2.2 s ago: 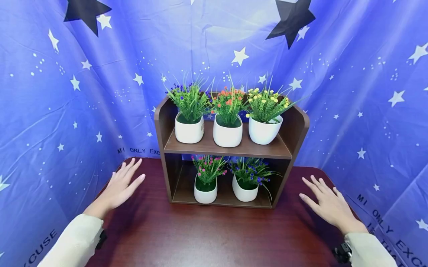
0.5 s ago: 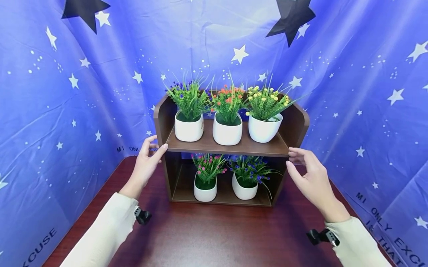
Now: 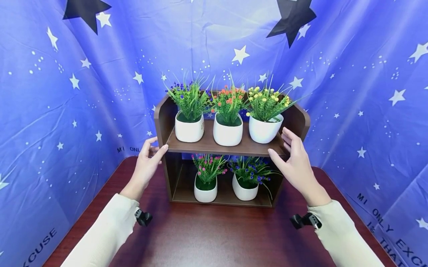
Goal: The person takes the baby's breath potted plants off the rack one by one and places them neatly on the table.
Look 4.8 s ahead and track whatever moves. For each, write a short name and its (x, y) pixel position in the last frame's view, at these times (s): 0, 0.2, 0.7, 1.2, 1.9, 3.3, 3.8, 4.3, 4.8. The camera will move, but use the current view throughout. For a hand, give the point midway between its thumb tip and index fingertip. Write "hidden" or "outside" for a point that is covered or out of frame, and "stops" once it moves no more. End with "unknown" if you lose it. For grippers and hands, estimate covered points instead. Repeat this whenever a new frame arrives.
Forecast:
yellow-flowered plant in white pot: (265, 122) (265, 122) (265, 122) (265, 122) hidden (274, 136) (285, 141) (300, 147) (320, 148)
right hand: (282, 139) (280, 132) (280, 122) (278, 117) unknown

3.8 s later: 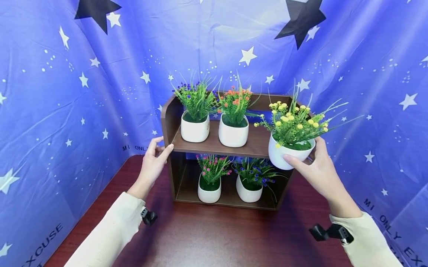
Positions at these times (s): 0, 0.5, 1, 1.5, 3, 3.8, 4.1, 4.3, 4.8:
yellow-flowered plant in white pot: (292, 143) (306, 150) (327, 151) (338, 154) (317, 173) (312, 176) stops
right hand: (300, 146) (315, 154) (335, 159) (344, 161) (329, 175) (321, 179) stops

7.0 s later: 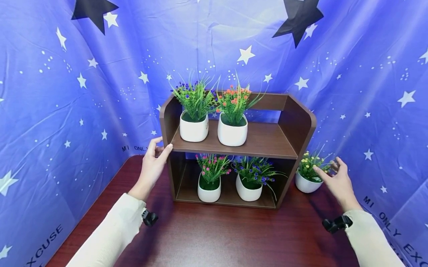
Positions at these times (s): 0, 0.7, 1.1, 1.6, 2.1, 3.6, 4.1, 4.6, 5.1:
right hand: (333, 163) (337, 153) (332, 149) (328, 147) (321, 147) (270, 143) (257, 133) (246, 127) (242, 121)

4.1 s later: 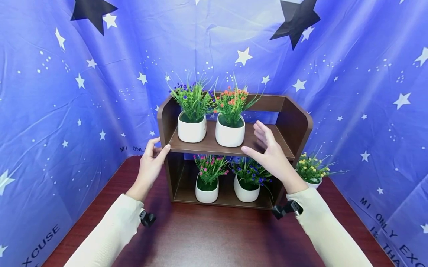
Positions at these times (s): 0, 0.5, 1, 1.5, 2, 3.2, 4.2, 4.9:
orange-flowered plant in white pot: (230, 123) (230, 123) (230, 123) (230, 123) hidden (237, 128) (262, 141) (286, 152)
right hand: (255, 134) (244, 127) (240, 122) (237, 122) unknown

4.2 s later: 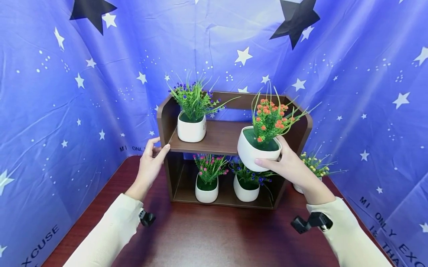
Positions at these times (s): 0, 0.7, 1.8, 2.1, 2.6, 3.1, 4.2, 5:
orange-flowered plant in white pot: (262, 140) (285, 151) (323, 171) (325, 177) (324, 184) (323, 192) (323, 201) (323, 204)
right hand: (266, 146) (287, 160) (325, 179) (327, 186) (329, 188) (328, 194) (332, 203) (333, 208)

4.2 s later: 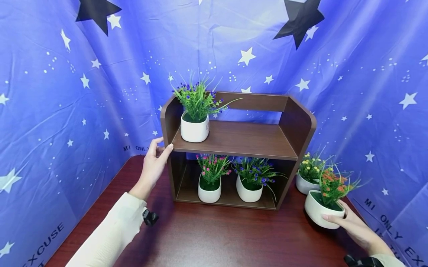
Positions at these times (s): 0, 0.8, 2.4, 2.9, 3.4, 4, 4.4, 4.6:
right hand: (336, 205) (338, 210) (338, 204) (345, 198) (347, 185) (344, 177) (336, 176) (333, 176)

